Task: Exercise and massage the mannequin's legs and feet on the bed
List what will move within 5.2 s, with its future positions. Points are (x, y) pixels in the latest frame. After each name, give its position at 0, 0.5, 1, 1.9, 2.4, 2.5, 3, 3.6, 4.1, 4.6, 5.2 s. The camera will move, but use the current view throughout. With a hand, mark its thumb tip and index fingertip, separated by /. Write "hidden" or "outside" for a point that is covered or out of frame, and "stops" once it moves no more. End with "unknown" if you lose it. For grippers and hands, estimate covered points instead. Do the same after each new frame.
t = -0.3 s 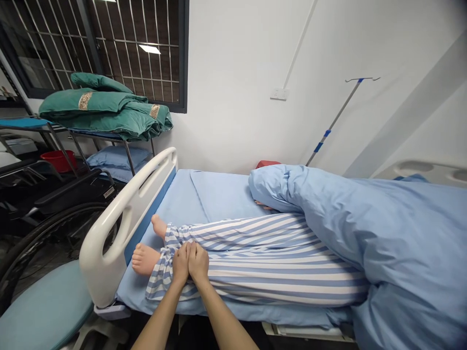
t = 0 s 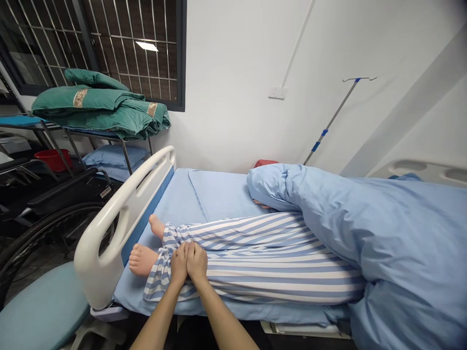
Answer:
left hand: (187, 247)/(190, 247) (188, 247)/(190, 248) (188, 246)/(190, 248) (185, 246)/(187, 247) (190, 249)/(190, 250) (191, 249)/(190, 251) (192, 247)/(193, 251) (200, 246)/(203, 251) (199, 249)/(201, 246) (203, 249)/(202, 247) (206, 247)/(206, 252)
right hand: (193, 242)/(187, 251) (193, 242)/(187, 251) (193, 241)/(187, 251) (190, 241)/(185, 251) (197, 247)/(194, 258) (197, 248)/(193, 259) (199, 245)/(194, 256) (205, 243)/(199, 254) (205, 242)/(201, 253) (210, 246)/(206, 256) (213, 245)/(208, 255)

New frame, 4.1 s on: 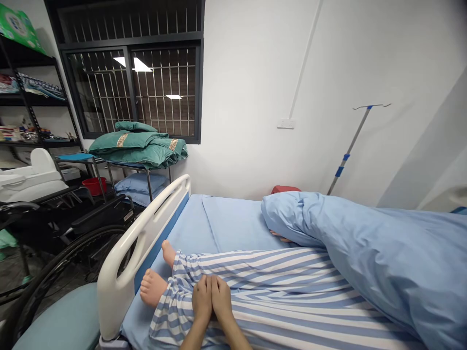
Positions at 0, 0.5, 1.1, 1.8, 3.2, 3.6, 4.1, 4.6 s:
left hand: (209, 282)/(211, 280) (212, 283)/(212, 281) (215, 281)/(216, 287) (222, 280)/(223, 288) (228, 279)/(230, 290) (235, 277)/(238, 286) (234, 281)/(237, 289) (238, 285)/(239, 291)
right hand: (214, 274)/(210, 287) (219, 280)/(215, 291) (222, 279)/(217, 291) (226, 278)/(223, 289) (236, 279)/(231, 292) (240, 278)/(234, 290) (239, 278)/(234, 291) (246, 283)/(242, 296)

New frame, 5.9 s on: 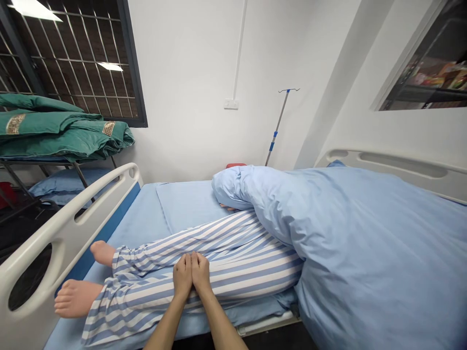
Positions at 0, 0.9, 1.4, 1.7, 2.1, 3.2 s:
left hand: (191, 254)/(193, 262) (192, 257)/(195, 264) (197, 250)/(201, 259) (202, 253)/(205, 260) (201, 256)/(204, 260) (208, 256)/(210, 263)
right hand: (194, 253)/(191, 264) (200, 254)/(197, 267) (203, 252)/(198, 263) (205, 250)/(202, 261) (205, 251)/(202, 263) (218, 250)/(215, 263)

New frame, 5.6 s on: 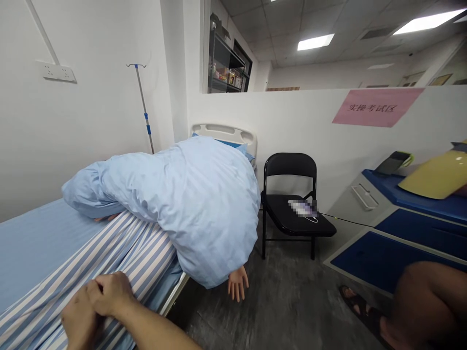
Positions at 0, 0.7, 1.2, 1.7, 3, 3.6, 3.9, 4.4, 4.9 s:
mannequin's left leg in striped pajamas: (73, 335) (70, 345) (71, 346) (74, 337) outside (65, 344) (69, 341) (72, 336) (68, 338)
left hand: (74, 295)/(90, 299) (96, 287)/(102, 291) (105, 283)/(108, 289) (105, 258)/(110, 270) (122, 261)/(128, 264) (128, 240)/(137, 247) (136, 248)/(140, 248) (136, 247)/(142, 250) unknown
right hand: (90, 287)/(92, 292) (93, 278)/(96, 287) (108, 272)/(108, 280) (113, 256)/(115, 271) (125, 249)/(129, 261) (134, 234)/(140, 244) (134, 237)/(141, 245) (135, 232)/(141, 241) (139, 234)/(143, 244)

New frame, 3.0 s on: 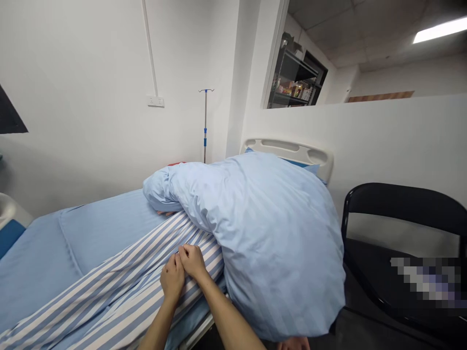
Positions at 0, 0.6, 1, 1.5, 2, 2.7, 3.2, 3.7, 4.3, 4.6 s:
mannequin's left leg in striped pajamas: (131, 316) (135, 309) (136, 308) (138, 305) (136, 305) (137, 313) (114, 332) outside (117, 337) (106, 346)
left hand: (177, 256)/(180, 261) (185, 238)/(190, 248) (188, 248)/(190, 249) (189, 247)/(192, 252) unknown
right hand: (181, 246)/(182, 258) (190, 235)/(193, 246) (190, 237)/(194, 248) (191, 233)/(194, 244) (194, 236)/(196, 247) (197, 233)/(199, 243) (191, 229)/(197, 239) (200, 233)/(202, 242) (199, 236)/(201, 244) (196, 240)/(198, 249)

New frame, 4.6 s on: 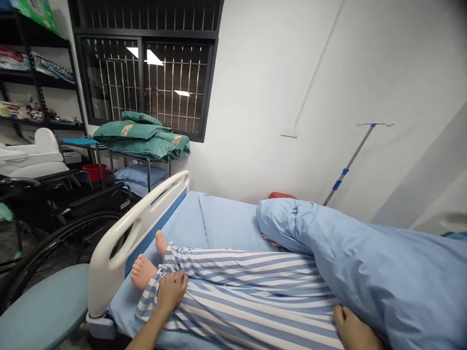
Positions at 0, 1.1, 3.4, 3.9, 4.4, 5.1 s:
mannequin's left leg in striped pajamas: (237, 316) (229, 306) (245, 320) (243, 319) (237, 316) (240, 315)
left hand: (185, 274)/(184, 278) (178, 280)/(186, 278) (193, 266)/(195, 272) (194, 275)/(199, 272) unknown
right hand: (338, 308)/(340, 322) (182, 266)/(180, 280) (199, 266)/(191, 275) (202, 265)/(195, 277) (205, 267)/(199, 277) (209, 271)/(204, 281)

